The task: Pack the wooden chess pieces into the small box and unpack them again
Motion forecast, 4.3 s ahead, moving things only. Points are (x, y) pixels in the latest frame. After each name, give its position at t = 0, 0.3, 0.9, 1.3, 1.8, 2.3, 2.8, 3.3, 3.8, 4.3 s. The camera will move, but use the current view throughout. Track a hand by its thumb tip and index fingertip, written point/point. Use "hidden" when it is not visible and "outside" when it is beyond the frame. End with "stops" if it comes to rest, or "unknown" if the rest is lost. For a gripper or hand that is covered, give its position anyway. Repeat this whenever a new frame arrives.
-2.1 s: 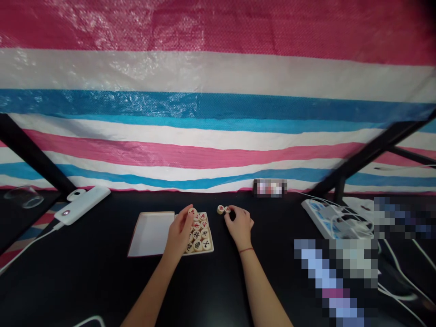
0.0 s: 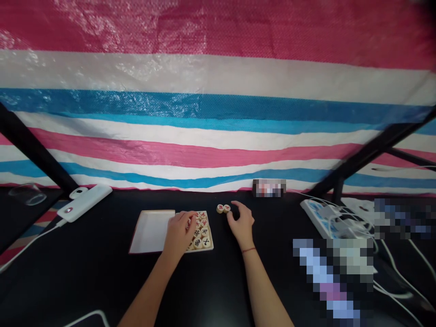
round wooden chess piece: hidden hidden hidden (203, 214) (243, 207) (234, 211) (235, 210) hidden hidden hidden
round wooden chess piece: hidden hidden hidden hidden (193, 215) (195, 218) (211, 215) (234, 209) stops
left hand: (192, 218)/(196, 215) (187, 215)/(185, 219) (196, 216)/(194, 218) (199, 216)/(199, 213) (192, 214)/(195, 209) (198, 220)/(200, 214) (204, 227)/(207, 210) (199, 224)/(199, 205) (195, 221)/(199, 217) (195, 215)/(196, 219)
right hand: (230, 212)/(230, 204) (213, 213)/(212, 211) (210, 214)/(207, 216) (204, 221)/(202, 211) (240, 209)/(242, 204) (234, 210)/(233, 206) (213, 218)/(213, 209) (235, 211)/(235, 205) (233, 213)/(233, 207) (208, 215)/(206, 214)

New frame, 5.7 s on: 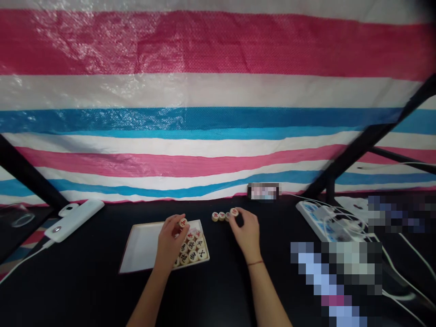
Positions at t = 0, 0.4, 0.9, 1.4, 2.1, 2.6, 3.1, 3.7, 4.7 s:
round wooden chess piece: (183, 223) (186, 223) (195, 231) (229, 214) (235, 217) stops
left hand: (186, 225)/(185, 215) (190, 227)/(189, 216) (195, 234)/(198, 221) (198, 236)/(202, 226) (196, 235)/(202, 234) (193, 234)/(199, 232) (175, 230)/(177, 233) (170, 235)/(174, 238) (189, 226)/(190, 227)
right hand: (231, 216)/(232, 211) (236, 221)/(236, 214) (204, 230)/(205, 221) (229, 217)/(230, 212) (235, 221)/(235, 217) (236, 220)/(236, 216) (203, 226)/(196, 225) (202, 227)/(196, 229) (197, 235)/(196, 230)

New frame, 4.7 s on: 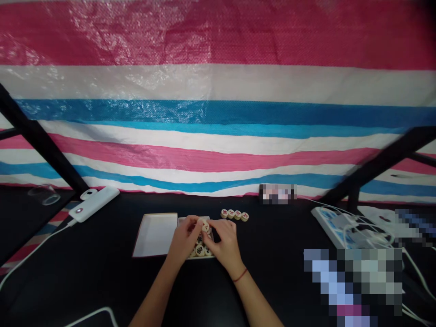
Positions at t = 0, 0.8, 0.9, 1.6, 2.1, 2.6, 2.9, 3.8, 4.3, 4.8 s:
round wooden chess piece: (206, 227) (222, 223) (224, 222) hidden hidden hidden hidden hidden hidden hidden
round wooden chess piece: hidden (198, 223) (204, 228) (226, 220) stops
round wooden chess piece: hidden hidden hidden hidden hidden hidden hidden (194, 218) (191, 217) (208, 231)
left hand: (200, 220)/(200, 220) (200, 226)/(201, 215) (203, 232)/(209, 219) (193, 223)/(198, 216) (193, 224)/(198, 217) (193, 227)/(193, 229) (190, 228)/(191, 231) (194, 219)/(196, 213) (194, 218)/(192, 209) (205, 236)/(213, 220)
right hand: (207, 229)/(206, 224) (215, 224)/(215, 220) (206, 231)/(206, 224) (227, 222)/(226, 221) (225, 223)/(225, 222) (210, 227)/(207, 223) (207, 228)/(205, 225) (231, 222)/(230, 220) (233, 226)/(233, 222) (208, 235)/(207, 226)

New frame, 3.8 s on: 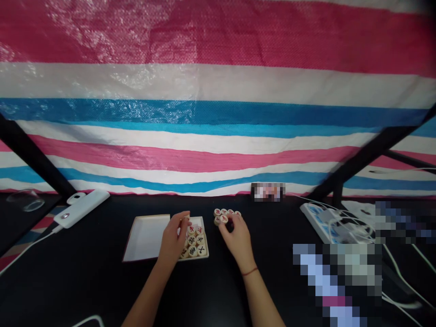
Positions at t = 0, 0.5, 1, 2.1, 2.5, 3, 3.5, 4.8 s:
round wooden chess piece: (187, 219) (183, 218) (201, 231) (227, 219) stops
round wooden chess piece: hidden hidden hidden hidden hidden (191, 227) (221, 219) hidden
round wooden chess piece: hidden hidden hidden hidden hidden hidden (196, 225) (235, 222)
left hand: (187, 220)/(189, 214) (187, 220)/(185, 210) (198, 237)/(206, 221) (189, 227)/(195, 218) (191, 229)/(191, 230) (194, 230)/(194, 227) (197, 227)/(199, 223) (202, 234)/(208, 223)
right hand: (224, 222)/(223, 220) (226, 225)/(226, 222) (201, 235)/(200, 227) (227, 224)/(226, 218) (204, 233)/(204, 221) (204, 231)/(202, 223) (221, 224)/(221, 215) (233, 224)/(235, 220)

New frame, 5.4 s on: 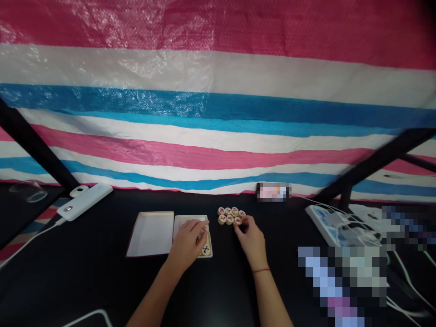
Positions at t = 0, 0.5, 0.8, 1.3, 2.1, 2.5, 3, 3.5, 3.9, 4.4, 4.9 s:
round wooden chess piece: hidden hidden hidden hidden hidden hidden (202, 225) (209, 227) (250, 216) (244, 224) (246, 224)
round wooden chess piece: hidden hidden hidden hidden hidden hidden hidden hidden (197, 228) (197, 225) (209, 230)
left hand: (204, 231)/(210, 223) (204, 229)/(210, 222) (204, 230)/(209, 223) (204, 230)/(210, 224) (201, 229)/(201, 228) (204, 229)/(203, 229) (204, 227)/(206, 226) (209, 229)/(213, 221) (203, 225)/(204, 223) (204, 228)/(201, 225) (206, 236)/(214, 223)
right hand: (238, 224)/(240, 221) (228, 218)/(233, 211) (237, 219)/(240, 213) (238, 224)/(239, 218) (208, 228)/(204, 221) (208, 229)/(204, 220) (213, 226)/(209, 220) (208, 233)/(205, 222) (246, 220)/(247, 213) (245, 225)/(247, 219) (210, 234)/(210, 226)

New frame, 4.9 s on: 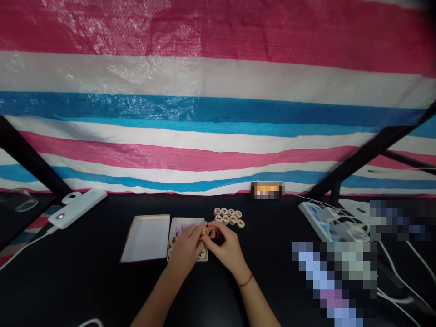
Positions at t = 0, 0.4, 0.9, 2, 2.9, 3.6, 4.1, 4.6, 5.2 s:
round wooden chess piece: (205, 232) (232, 219) (244, 221) stops
left hand: (202, 238)/(209, 224) (205, 237)/(211, 224) (199, 232)/(208, 228) (198, 233)/(207, 230) (176, 233)/(180, 235) (173, 237)/(176, 242) (175, 237)/(178, 241) (175, 234)/(176, 240) (174, 237)/(177, 234)
right hand: (205, 236)/(205, 228) (231, 221)/(231, 216) (243, 221)/(246, 219) (241, 226)/(242, 223) (202, 224)/(198, 232) (201, 222)/(198, 233) (201, 223)/(197, 233) (201, 222)/(198, 234) (202, 224)/(197, 228)

